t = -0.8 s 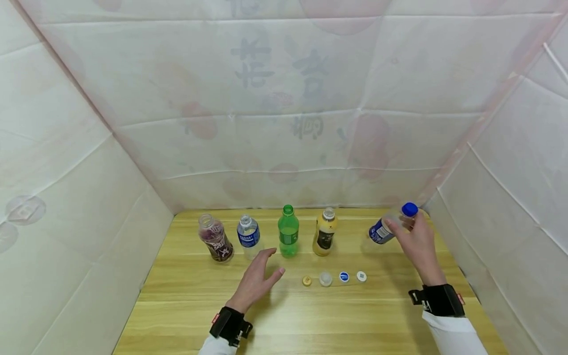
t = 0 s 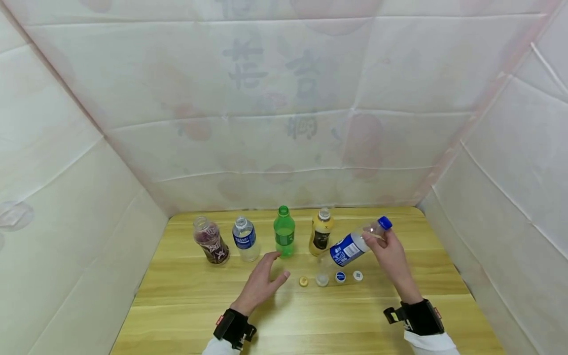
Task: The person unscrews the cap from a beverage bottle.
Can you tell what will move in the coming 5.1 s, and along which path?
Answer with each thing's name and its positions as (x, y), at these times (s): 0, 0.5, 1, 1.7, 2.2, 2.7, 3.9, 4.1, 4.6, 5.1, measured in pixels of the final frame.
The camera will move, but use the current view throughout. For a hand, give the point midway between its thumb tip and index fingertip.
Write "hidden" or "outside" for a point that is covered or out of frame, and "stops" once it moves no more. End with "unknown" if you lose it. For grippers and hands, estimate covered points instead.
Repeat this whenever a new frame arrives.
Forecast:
clear bottle with dark blue label and blue neck ring: (352, 247) (325, 259) (311, 260) (305, 264) (298, 265) (296, 267) stops
solid blue bottle cap: (384, 223) (358, 232) (342, 236) (332, 241) (324, 242) (323, 245) stops
left hand: (280, 265) (297, 267) (305, 266) (301, 267) (294, 268) (293, 272) (295, 273) (297, 272) stops
right hand: (365, 232) (339, 241) (323, 245) (316, 249) (326, 237) (314, 244) (311, 248) stops

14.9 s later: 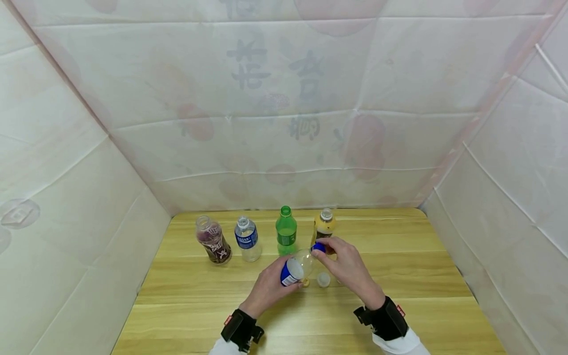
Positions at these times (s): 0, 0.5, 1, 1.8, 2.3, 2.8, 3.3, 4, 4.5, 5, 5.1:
clear bottle with dark blue label and blue neck ring: (293, 270) (292, 271) (290, 269) (288, 271) (288, 270) (288, 270) (289, 269) (296, 270) (300, 270) (312, 265) (322, 261)
solid blue bottle cap: (319, 248) (326, 245) (348, 251) (370, 268) (374, 274) (374, 276) stops
right hand: (311, 251) (320, 248) (343, 256) (366, 272) (370, 278) (369, 281) (370, 276) (323, 263) (306, 262) (324, 254) (333, 251)

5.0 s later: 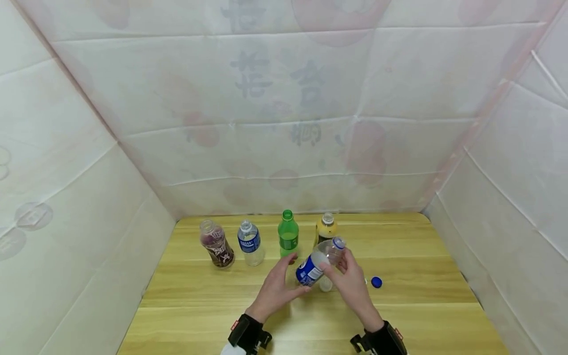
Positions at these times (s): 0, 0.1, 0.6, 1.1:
clear bottle with dark blue label and blue neck ring: (313, 268) (323, 264) (362, 248) (355, 240)
left hand: (299, 273) (294, 273) (274, 272) (270, 273)
right hand: (325, 257) (334, 255) (371, 241) (360, 230)

